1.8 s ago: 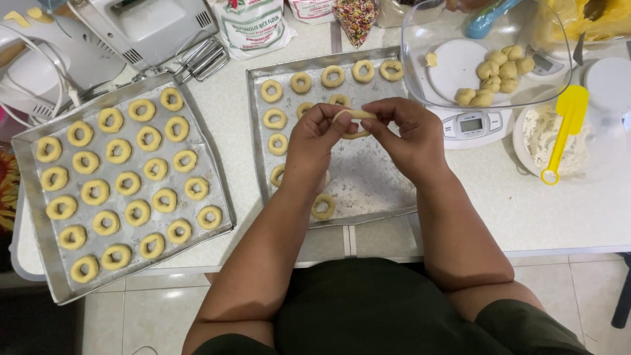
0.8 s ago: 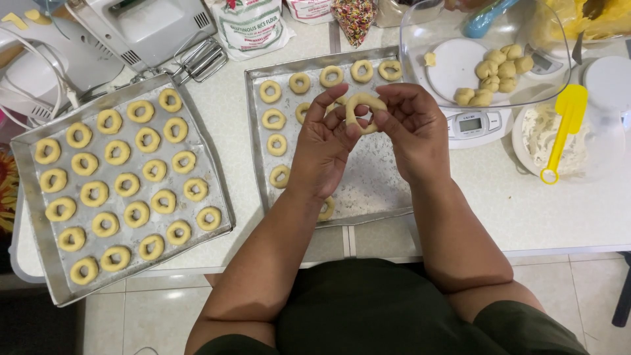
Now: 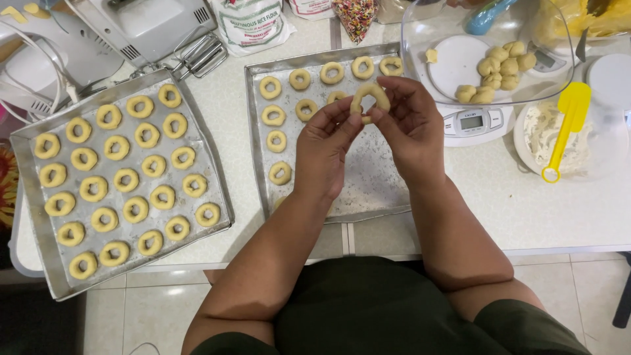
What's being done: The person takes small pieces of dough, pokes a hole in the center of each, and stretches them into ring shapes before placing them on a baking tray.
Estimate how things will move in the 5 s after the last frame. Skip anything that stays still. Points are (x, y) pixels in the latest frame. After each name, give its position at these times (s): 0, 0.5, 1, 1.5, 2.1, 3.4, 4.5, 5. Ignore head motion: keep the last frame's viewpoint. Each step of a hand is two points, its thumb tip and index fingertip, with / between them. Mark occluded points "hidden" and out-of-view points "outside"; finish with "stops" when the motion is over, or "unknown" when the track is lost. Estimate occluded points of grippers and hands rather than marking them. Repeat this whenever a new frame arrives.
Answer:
pale dough ring: (370, 104) (366, 125) (358, 136) (359, 137) (355, 124) (341, 133) stops
small pale dough piece: (488, 66) (488, 66) (488, 66) (488, 66) (488, 66) (488, 66) hidden (372, 95)
left hand: (357, 114)/(353, 100) (352, 119)/(347, 103) (348, 118)/(349, 111) (353, 123)/(352, 118) (357, 126)/(344, 100) (333, 123)/(336, 110) (337, 117)/(339, 110) (334, 95)/(349, 90)
right hand: (374, 109)/(381, 80) (364, 119)/(363, 104) (358, 124)/(359, 118) (355, 126)/(357, 117) (357, 115)/(359, 101) (397, 76)/(391, 71) (491, 70)/(502, 45) (365, 106)/(366, 87)

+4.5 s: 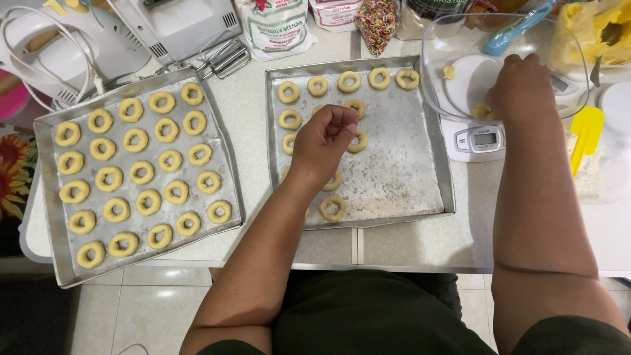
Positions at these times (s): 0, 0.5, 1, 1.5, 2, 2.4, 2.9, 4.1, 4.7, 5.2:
small pale dough piece: hidden (391, 107) (366, 124) (380, 132) (369, 126) (378, 131) (377, 129) (369, 133) (373, 135) (371, 129)
left hand: (352, 127)/(355, 120) (353, 105)/(366, 102) (367, 126)/(361, 108) (371, 137)/(365, 108) (361, 129)/(368, 120) (376, 138)/(367, 118) (370, 130)/(376, 121) (367, 138)/(373, 128) (374, 141)/(374, 130) (373, 138)/(372, 119)
right hand: (501, 93)/(512, 70) (381, 117)/(384, 99) (364, 132)/(366, 110) (384, 129)/(379, 122) (372, 127)/(372, 118) (382, 126)/(376, 115) (384, 121)/(380, 123) (378, 131)/(365, 124) (382, 125)/(376, 129) (383, 125)/(372, 129)

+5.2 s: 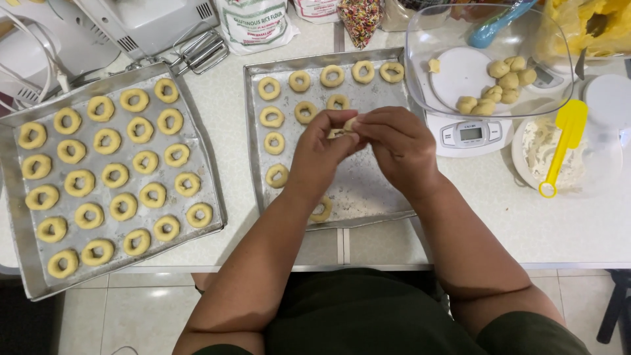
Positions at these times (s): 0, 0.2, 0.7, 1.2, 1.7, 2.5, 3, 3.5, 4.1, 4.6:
small pale dough piece: (351, 125) (360, 129) (356, 122) (361, 127) (359, 129) (356, 129) (359, 137) (360, 130) (358, 133) (353, 127)
left hand: (355, 134)/(354, 114) (357, 128)/(362, 119) (365, 129)/(353, 116) (363, 131)/(362, 113) (353, 120)/(359, 111) (345, 119)/(355, 118) (361, 130)/(363, 119) (353, 123)/(359, 118) (351, 122)/(354, 120) (355, 126)/(353, 115)
right hand: (364, 121)/(354, 125) (373, 122)/(366, 132) (364, 119)/(363, 119) (368, 121)/(366, 117) (366, 125)/(360, 113) (357, 130)/(361, 124) (357, 137)/(361, 134) (359, 130)/(363, 125) (359, 135)/(365, 113) (372, 122)/(366, 120)

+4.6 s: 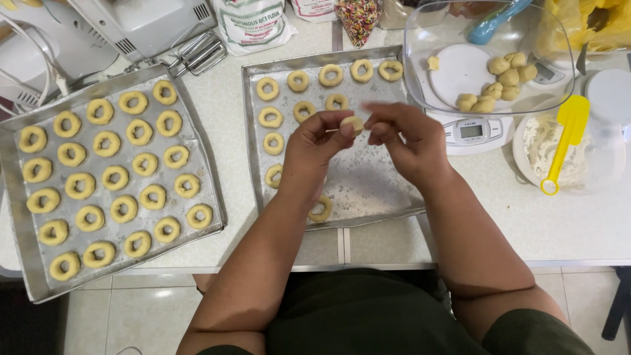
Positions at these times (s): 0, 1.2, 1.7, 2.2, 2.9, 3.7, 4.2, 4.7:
small pale dough piece: (352, 125) (358, 128) (363, 140) (359, 127) (361, 131) (358, 124) stops
left hand: (354, 124)/(352, 114) (357, 123)/(360, 118) (370, 150)/(357, 123) (358, 128)/(350, 111) (363, 136)/(357, 118) (357, 121)/(357, 120) (361, 123)/(360, 125) (366, 125)/(356, 133)
right hand: (371, 120)/(365, 118) (363, 122)/(358, 127) (365, 120)/(367, 132) (355, 139)/(359, 121) (363, 128)/(363, 129) (367, 126)/(363, 118) (373, 117)/(364, 119) (364, 126)/(364, 124)

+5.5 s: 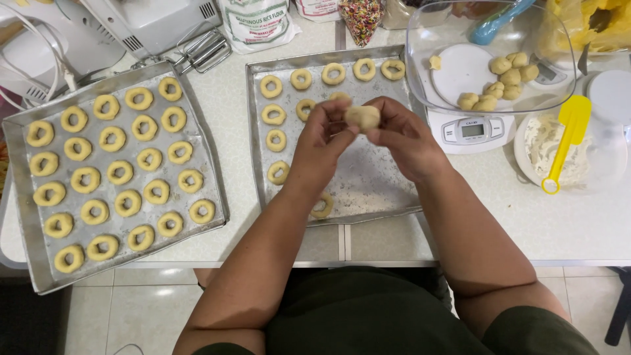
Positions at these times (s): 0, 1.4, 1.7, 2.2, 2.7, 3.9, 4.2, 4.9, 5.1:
small pale dough piece: (362, 117) (358, 117) (356, 120) (356, 123) (354, 124) (361, 118) (358, 123) (359, 120) (350, 124)
left hand: (359, 128)/(352, 106) (357, 114)/(357, 118) (359, 118)/(357, 124) (346, 118)/(351, 130) (349, 116)/(356, 129) (356, 123)/(358, 134) (348, 117)/(353, 128) (365, 125)/(354, 128) (348, 118)/(346, 123)
right hand: (366, 132)/(364, 123) (358, 119)/(362, 120) (359, 124)/(362, 116) (362, 119)/(358, 125) (360, 121)/(358, 127) (366, 116)/(361, 113) (355, 129)/(358, 113) (366, 119)/(368, 81) (360, 126)/(364, 84)

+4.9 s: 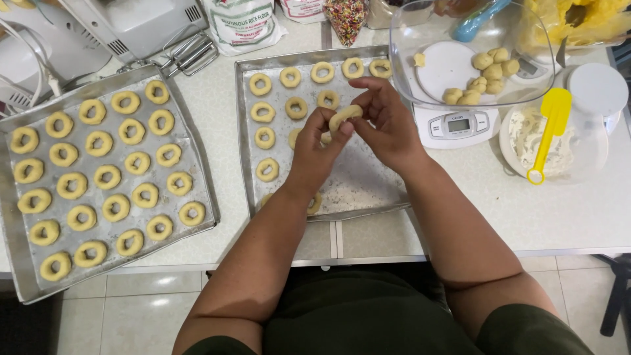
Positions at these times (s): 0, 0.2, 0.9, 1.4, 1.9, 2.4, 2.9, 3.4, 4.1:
left hand: (352, 124)/(341, 128) (335, 117)/(334, 123) (339, 119)/(343, 106) (335, 118)/(333, 111) (338, 120)/(332, 106) (345, 121)/(337, 107) (337, 118)/(327, 112) (341, 122)/(330, 109) (334, 116)/(328, 109)
right hand: (353, 118)/(354, 81) (347, 125)/(349, 84) (346, 118)/(346, 99) (342, 126)/(336, 106) (340, 122)/(337, 102) (337, 122)/(337, 102) (353, 111)/(344, 100) (352, 108)/(347, 107) (347, 116)/(343, 109)

